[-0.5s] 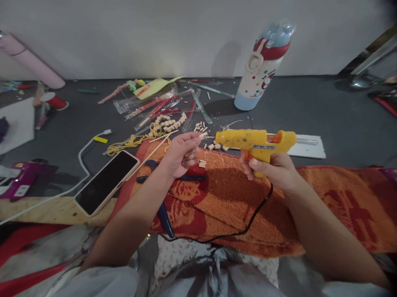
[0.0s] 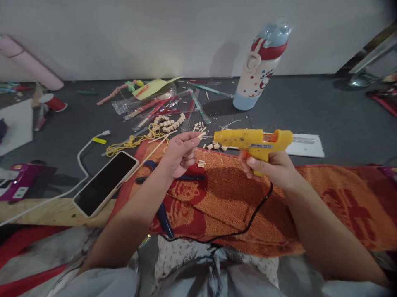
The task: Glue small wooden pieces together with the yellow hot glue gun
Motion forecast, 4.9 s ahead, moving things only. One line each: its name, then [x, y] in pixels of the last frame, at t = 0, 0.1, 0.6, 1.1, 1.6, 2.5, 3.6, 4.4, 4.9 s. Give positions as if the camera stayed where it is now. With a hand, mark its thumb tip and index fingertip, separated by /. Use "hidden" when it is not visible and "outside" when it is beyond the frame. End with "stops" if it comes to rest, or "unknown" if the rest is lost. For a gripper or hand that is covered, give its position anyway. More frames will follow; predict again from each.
yellow hot glue gun: [256, 142] [257, 140] [258, 141] [259, 142] [259, 140] [256, 133] [252, 133] stops
small block of glued wooden sticks: [202, 135] [201, 135] [202, 135] [202, 135] [203, 135] [198, 131] [200, 132] [206, 137] [209, 139]
short wooden stick piece: [202, 162] [202, 162] [202, 162] [202, 162] [202, 162] [202, 162] hidden [216, 147] [219, 146]
left hand: [202, 141]/[200, 138] [202, 140]/[199, 139] [202, 140]/[200, 140] [202, 138]/[198, 141] [203, 140]/[201, 139] [199, 132]/[193, 137] [200, 132]/[195, 138] [210, 139]/[204, 138] [212, 143]/[207, 141]
right hand: [247, 162]/[242, 163] [248, 160]/[243, 160] [246, 161]/[246, 164] [247, 161]/[242, 162] [248, 161]/[244, 160] [255, 145]/[260, 134] [204, 161]/[206, 163] [221, 151]/[216, 145] [222, 150]/[221, 146]

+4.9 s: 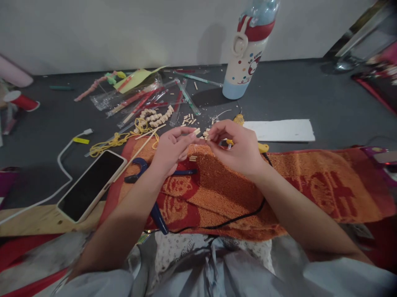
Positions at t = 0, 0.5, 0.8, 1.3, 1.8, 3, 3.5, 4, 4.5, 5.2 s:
small block of glued wooden sticks: [197, 131] [199, 135] [201, 136] [203, 139] [204, 139] [204, 141] [203, 137] [209, 149] [211, 151] [204, 140]
left hand: [200, 135]/[195, 133] [202, 138]/[197, 136] [203, 140]/[199, 138] [208, 142]/[201, 141] [209, 142]/[202, 143] [209, 144]/[200, 145] [202, 144]/[198, 135] [199, 156]/[204, 152] [198, 155]/[202, 161] [209, 145]/[196, 144]
right hand: [210, 142]/[209, 138] [211, 142]/[213, 138] [210, 142]/[213, 137] [213, 141]/[214, 138] [213, 140]/[209, 141] [211, 139]/[208, 146] [207, 141]/[208, 142] [210, 148]/[212, 153] [212, 150]/[214, 156] [210, 141]/[212, 145]

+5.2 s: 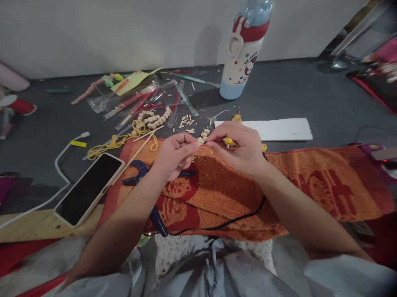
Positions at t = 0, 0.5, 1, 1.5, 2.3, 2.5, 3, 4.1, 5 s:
small block of glued wooden sticks: [201, 141] [202, 145] [203, 148] [206, 151] [211, 138] [208, 140] [207, 142] [202, 142] [203, 154]
left hand: [206, 146]/[194, 146] [208, 149]/[194, 149] [208, 151]/[196, 151] [202, 144]/[203, 144] [193, 132]/[194, 135] [209, 146]/[206, 150] [191, 130]/[186, 134] [210, 147]/[203, 148] [209, 157]/[203, 154]
right hand: [207, 142]/[209, 146] [208, 145]/[207, 150] [204, 148]/[204, 147] [204, 157]/[201, 150] [208, 146]/[207, 139] [205, 148]/[204, 141] [204, 148]/[203, 142] [206, 142]/[201, 143] [204, 158]/[199, 153]

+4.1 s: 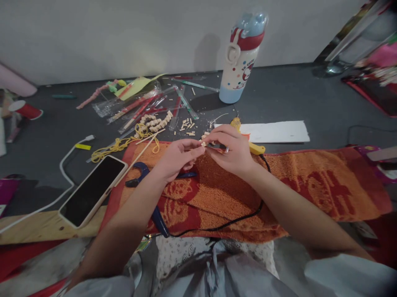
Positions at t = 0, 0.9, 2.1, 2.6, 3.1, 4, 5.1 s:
yellow hot glue gun: [236, 125] [236, 125] [236, 125] [234, 137] [235, 136] [255, 112] [240, 123]
small block of glued wooden sticks: [203, 144] [204, 155] [204, 147] [200, 141] [198, 141] [201, 141] [185, 127]
white cardboard strip: [262, 132] [262, 132] [262, 132] [262, 132] [262, 132] [261, 124] [256, 125]
left hand: [210, 149]/[204, 150] [210, 158]/[204, 156] [209, 150]/[204, 150] [202, 143]/[195, 143] [201, 142]/[194, 143] [202, 144]/[196, 145] [186, 129]/[184, 135]
right hand: [206, 144]/[202, 145] [205, 159]/[200, 155] [207, 146]/[203, 147] [227, 134]/[228, 138] [243, 148]/[246, 138] [254, 125]/[253, 122] [245, 137]/[235, 139]

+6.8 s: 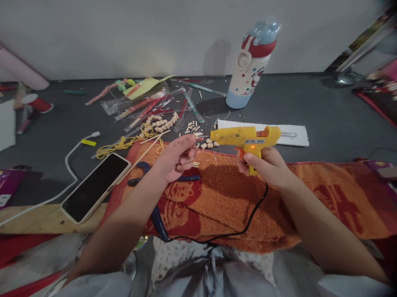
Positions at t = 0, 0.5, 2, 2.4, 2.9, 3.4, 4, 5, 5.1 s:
yellow hot glue gun: [247, 139] [250, 140] [250, 139] [249, 140] [256, 136] [264, 134] [246, 134] [241, 142] [241, 142]
left hand: [200, 138]/[190, 146] [200, 137]/[191, 146] [202, 140]/[192, 147] [202, 140]/[192, 146] [201, 139]/[201, 142] [199, 138]/[200, 141] [198, 134]/[201, 138] stops
right hand: [243, 155]/[241, 167] [244, 156]/[241, 168] [244, 156]/[244, 169] [247, 156]/[245, 169] [251, 152]/[246, 163] [257, 151]/[247, 153] [244, 146]/[249, 133] [198, 162]/[199, 163] [199, 162]/[199, 164]

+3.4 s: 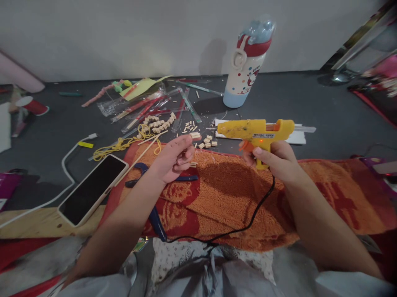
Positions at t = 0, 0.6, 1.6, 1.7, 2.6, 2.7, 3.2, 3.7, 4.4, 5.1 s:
yellow hot glue gun: [258, 133] [242, 134] [238, 141] stops
small block of glued wooden sticks: [195, 135] [194, 134] [191, 131] [192, 132] [195, 135] [196, 136] [197, 136] [200, 139] [204, 145] [205, 147]
short wooden stick piece: [193, 163] [193, 163] hidden hidden [200, 151] [202, 150] [211, 142] [212, 143] [206, 146] [206, 147]
left hand: [195, 138]/[197, 141] [195, 134]/[198, 138] [191, 132]/[195, 136] [192, 132]/[196, 136] [196, 138]/[192, 142] [198, 138]/[193, 142] [201, 138]/[192, 141] [203, 141]/[195, 144] [207, 147]/[205, 150] [207, 149]/[202, 150]
right hand: [253, 150]/[243, 152] [241, 145]/[247, 132] [196, 162]/[197, 163] [197, 162]/[197, 164] [208, 152]/[206, 153] [211, 150]/[206, 152] [214, 146]/[211, 136] [214, 145]/[216, 136] [213, 148]/[210, 145] [212, 148]/[212, 147]

